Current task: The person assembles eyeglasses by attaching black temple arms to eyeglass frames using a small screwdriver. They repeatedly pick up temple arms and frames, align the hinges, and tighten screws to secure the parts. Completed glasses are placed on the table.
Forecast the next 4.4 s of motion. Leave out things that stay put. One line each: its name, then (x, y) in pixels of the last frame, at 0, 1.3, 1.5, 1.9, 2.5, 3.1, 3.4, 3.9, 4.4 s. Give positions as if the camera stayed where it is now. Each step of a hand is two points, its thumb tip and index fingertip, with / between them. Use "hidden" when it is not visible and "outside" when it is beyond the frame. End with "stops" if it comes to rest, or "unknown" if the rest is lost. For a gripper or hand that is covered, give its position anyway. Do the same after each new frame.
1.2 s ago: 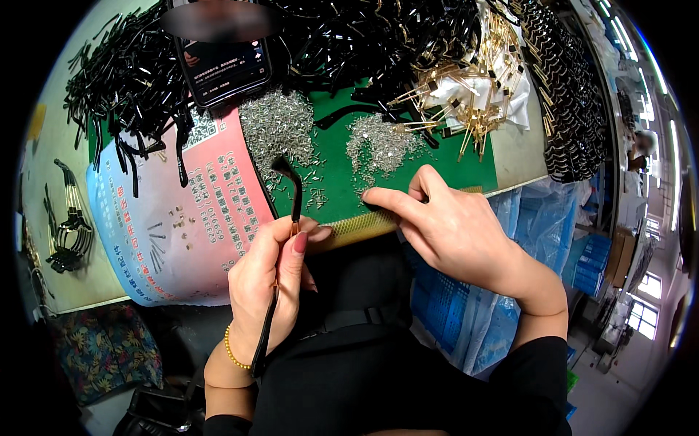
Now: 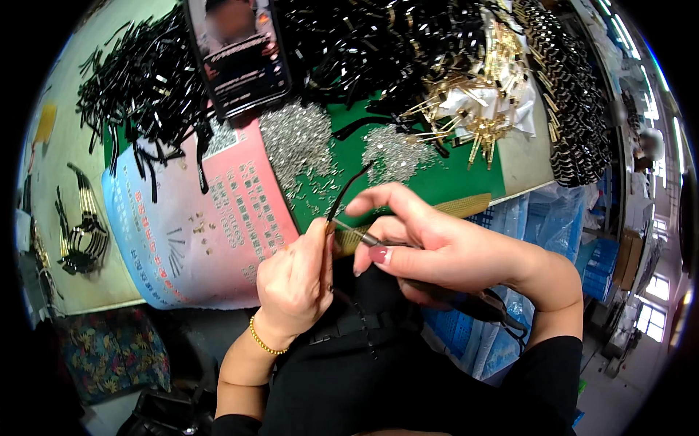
black eyeglass frame: hidden hidden (266, 242) (269, 244) (272, 244) (286, 293) (287, 291) stops
black and gold temple arm: (343, 194) (128, 290) (189, 199) (176, 209) (143, 175) (225, 189) (231, 198) (246, 207) (238, 169)
black and gold temple arm: (358, 316) (195, 354) (234, 306) (209, 318) (152, 209) (217, 207) (228, 211) (231, 201) (234, 191)
small black electric screwdriver: (431, 286) (378, 246) (368, 273) hidden hidden (390, 232) (390, 229) (388, 229) (381, 223)
left hand: (325, 239)/(327, 215) (174, 266)/(156, 234) (226, 231)/(225, 206) (229, 217)/(240, 198) (197, 189)/(195, 170) (251, 215)/(259, 204) (257, 218)/(263, 208) (258, 225)/(268, 216) (262, 216)/(261, 200)
right hand: (378, 254)/(355, 218) (345, 261)/(346, 239) (348, 290)/(352, 263) (399, 234)/(355, 205) (399, 232)/(342, 205) (364, 248)/(300, 231) (360, 248)/(300, 232) (363, 246)/(301, 232) (349, 239)/(288, 219)

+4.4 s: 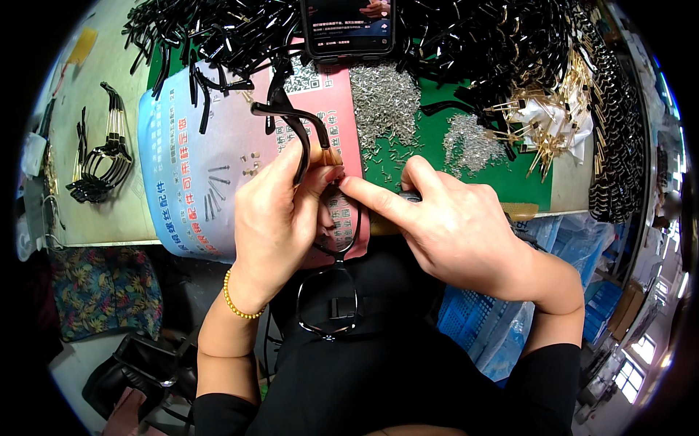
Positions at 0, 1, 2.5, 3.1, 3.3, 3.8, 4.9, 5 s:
black eyeglass frame: (337, 259) (338, 260) (320, 167) (311, 137) (312, 140) (310, 138) (316, 144) (321, 141)
black and gold temple arm: (309, 118) (310, 132) (250, 38) (209, 41) (200, 46) (191, 59) (208, 70) (217, 71)
black and gold temple arm: (300, 140) (306, 152) hidden (260, 276) (269, 281) hidden (297, 293) (295, 288)
small black electric screwdriver: (448, 207) (457, 198) hidden hidden hidden hidden (477, 207) (480, 204)
left hand: (325, 173)/(330, 155) (321, 171)/(327, 170) (310, 277)/(293, 282) (319, 237)/(303, 231) (321, 240)/(308, 231) (311, 236)/(311, 232) (321, 247)/(309, 233) (322, 241)/(310, 231)
right hand: (409, 217)/(355, 182) (395, 203)/(364, 168) (447, 217)/(406, 176) (402, 242)/(357, 208) (404, 240)/(349, 208) (404, 240)/(348, 209) (381, 233)/(349, 202) (378, 229)/(347, 197)

